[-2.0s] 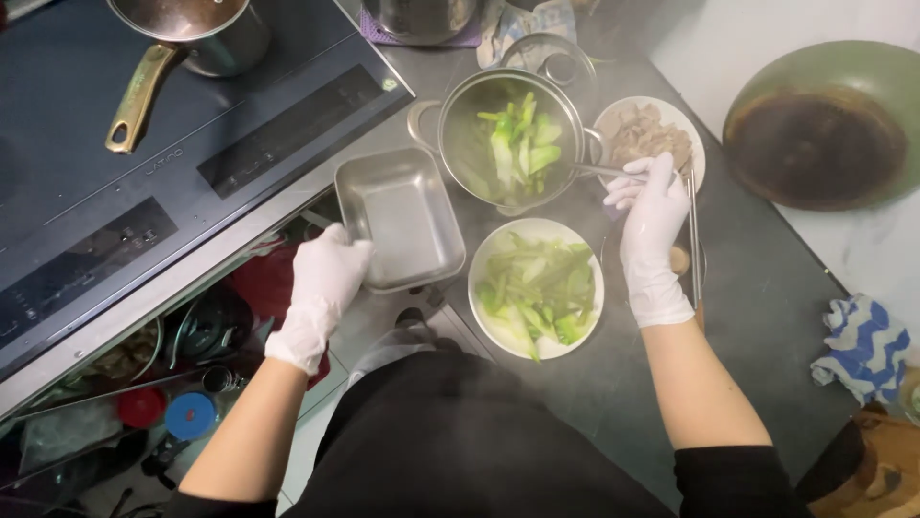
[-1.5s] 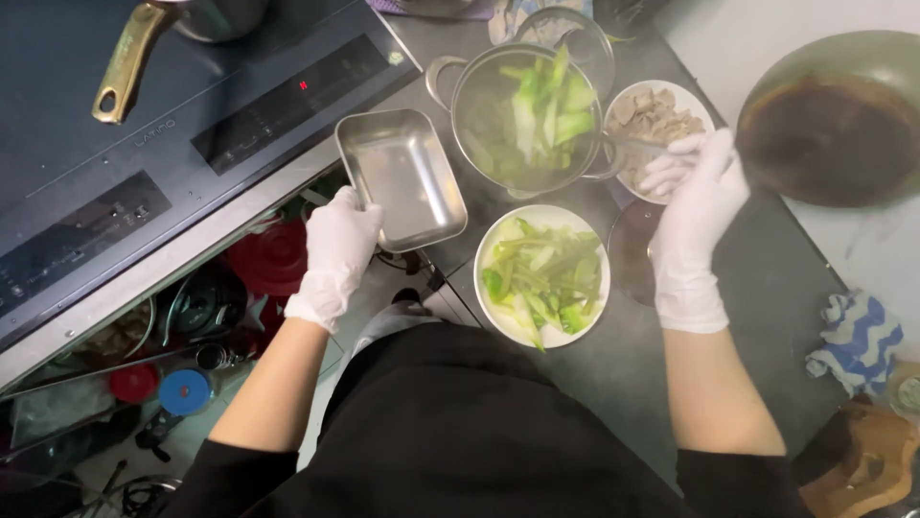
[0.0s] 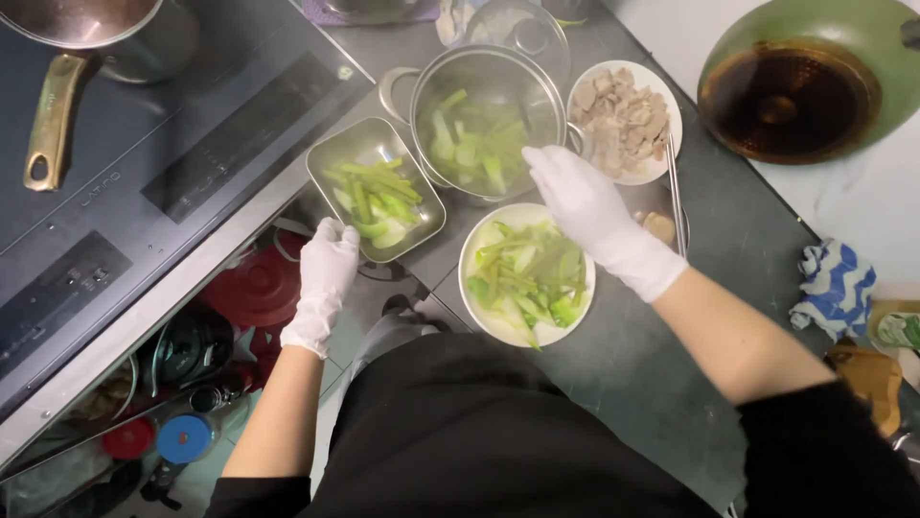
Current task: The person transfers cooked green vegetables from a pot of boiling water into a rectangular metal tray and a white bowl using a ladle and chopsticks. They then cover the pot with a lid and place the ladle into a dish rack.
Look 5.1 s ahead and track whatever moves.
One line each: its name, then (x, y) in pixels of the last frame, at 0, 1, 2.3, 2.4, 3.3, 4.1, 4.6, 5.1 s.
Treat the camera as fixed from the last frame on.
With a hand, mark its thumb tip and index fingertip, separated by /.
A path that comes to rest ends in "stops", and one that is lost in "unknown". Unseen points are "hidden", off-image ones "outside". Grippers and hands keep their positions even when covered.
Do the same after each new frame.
metal ladle: (526, 144) (515, 169) (524, 133) (510, 130) (538, 133) (525, 167) (524, 177) (504, 185)
right hand: (532, 170)/(525, 151) (583, 167)/(553, 182) (617, 127)/(580, 140) (613, 130)/(575, 140) (547, 167)/(538, 143) (602, 141)/(566, 155) (576, 180)/(550, 190) (543, 235)/(530, 226)

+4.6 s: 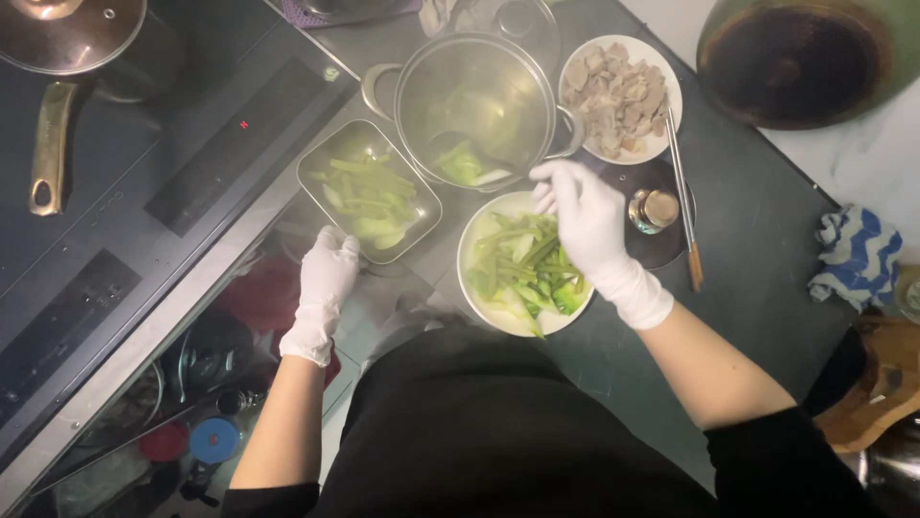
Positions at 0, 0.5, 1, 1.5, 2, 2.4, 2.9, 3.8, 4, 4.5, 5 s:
metal ladle: (509, 165) (487, 176) (513, 162) (499, 105) (391, 193) (529, 113) (495, 129) (492, 167) (484, 170) (478, 186) (494, 154)
right hand: (562, 165)/(537, 177) (530, 224)/(517, 216) (593, 141)/(558, 159) (598, 92)/(563, 108) (428, 250)/(416, 235) (548, 146)/(536, 124) (537, 117)/(519, 128) (550, 175)/(525, 183) (530, 200)/(511, 200) (495, 237)/(484, 231) (563, 142)/(539, 157)

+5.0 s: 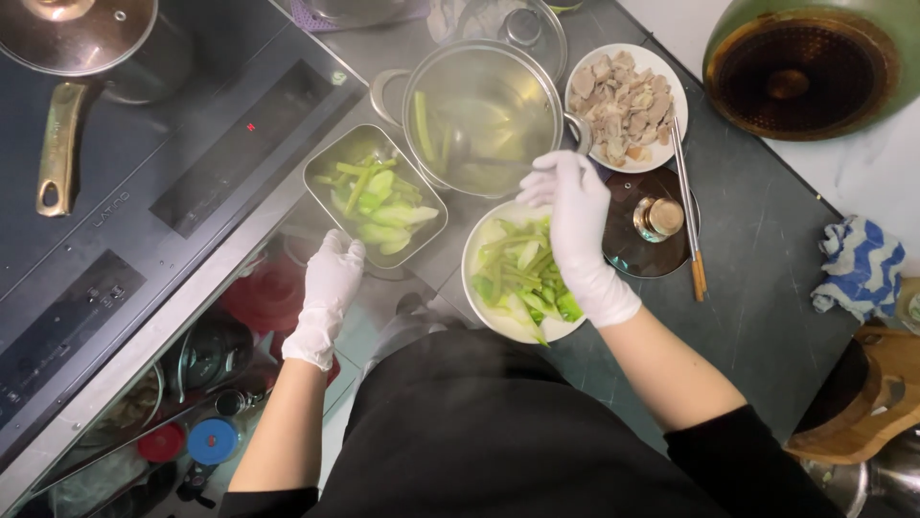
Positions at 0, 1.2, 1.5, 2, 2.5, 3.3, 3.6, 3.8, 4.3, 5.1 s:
metal ladle: (496, 163) (456, 138) (530, 118) (525, 131) (530, 134) (522, 148) (510, 160) (501, 172) (503, 177) (520, 119)
left hand: (359, 246)/(356, 249) (335, 218)/(323, 212) (331, 198)/(312, 181) (329, 227)/(305, 207) (334, 229)/(313, 209) (340, 230)/(321, 211) stops
right hand: (565, 152)/(541, 167) (541, 204)/(519, 190) (535, 153)/(526, 137) (546, 163)/(535, 152) (549, 162)/(540, 153) (533, 162)/(534, 165) (547, 156)/(536, 169) (550, 157)/(534, 175) (566, 173)/(542, 189) (532, 164)/(528, 150)

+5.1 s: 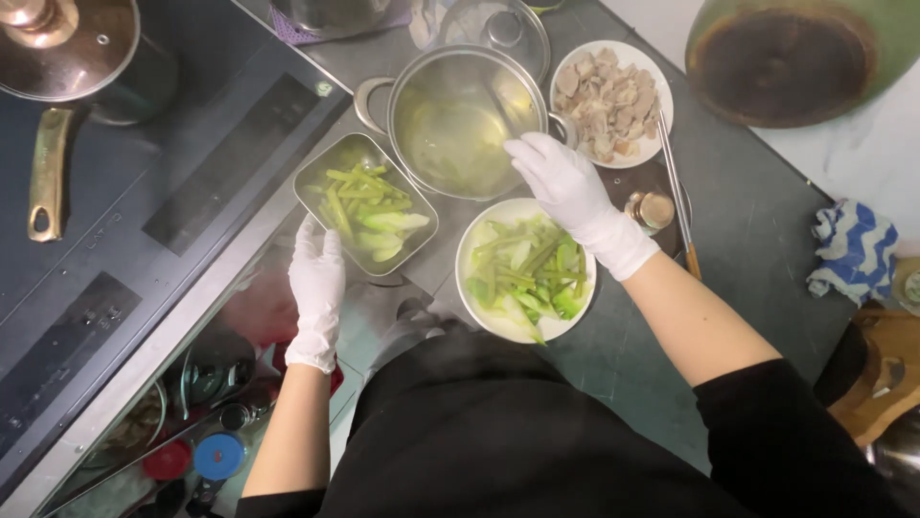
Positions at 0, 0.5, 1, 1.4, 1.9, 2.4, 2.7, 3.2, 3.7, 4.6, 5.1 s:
metal ladle: (503, 115) (506, 147) (487, 164) (469, 179) (456, 206) (460, 206) (470, 186) (480, 166) (426, 185) (481, 150) (507, 133)
right hand: (518, 159)/(513, 146) (542, 134)/(531, 150) (542, 137)/(517, 164) (495, 193)/(480, 202) (460, 264)/(459, 257) (462, 261)/(464, 262) (499, 206)/(500, 213) (562, 177)/(534, 191) (486, 254)/(478, 241) (541, 130)/(522, 145) (577, 126)/(552, 135)

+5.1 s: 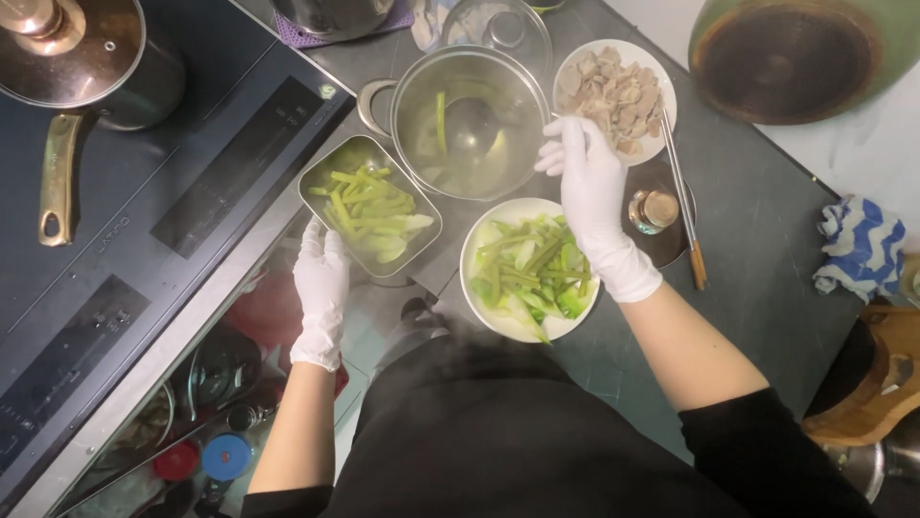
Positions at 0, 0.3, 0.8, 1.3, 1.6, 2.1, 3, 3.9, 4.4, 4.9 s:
metal ladle: (506, 129) (519, 117) (510, 118) (488, 124) (477, 153) (492, 168) (469, 211) (402, 204) (506, 122) (510, 143)
right hand: (576, 122)/(552, 132) (523, 151)/(521, 139) (524, 140)/(520, 132) (506, 127)/(505, 126) (508, 137)/(496, 158) (553, 139)/(521, 161) (474, 268)/(470, 263) (462, 234)/(449, 229) (521, 151)/(509, 146) (534, 145)/(527, 154)

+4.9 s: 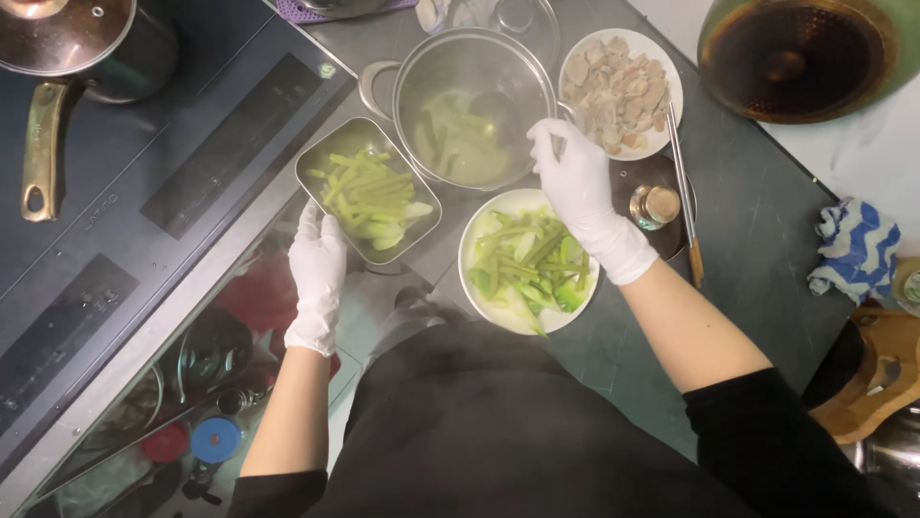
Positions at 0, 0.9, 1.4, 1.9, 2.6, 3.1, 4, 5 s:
metal ladle: (515, 125) (490, 156) (481, 169) (469, 184) (473, 189) (478, 169) (384, 196) (500, 109)
right hand: (539, 129)/(532, 138) (538, 134)/(522, 153) (501, 180)/(489, 189) (465, 227)/(463, 223) (464, 236)/(463, 233) (495, 199)/(485, 200) (444, 259)/(402, 244) (509, 134)/(506, 126)

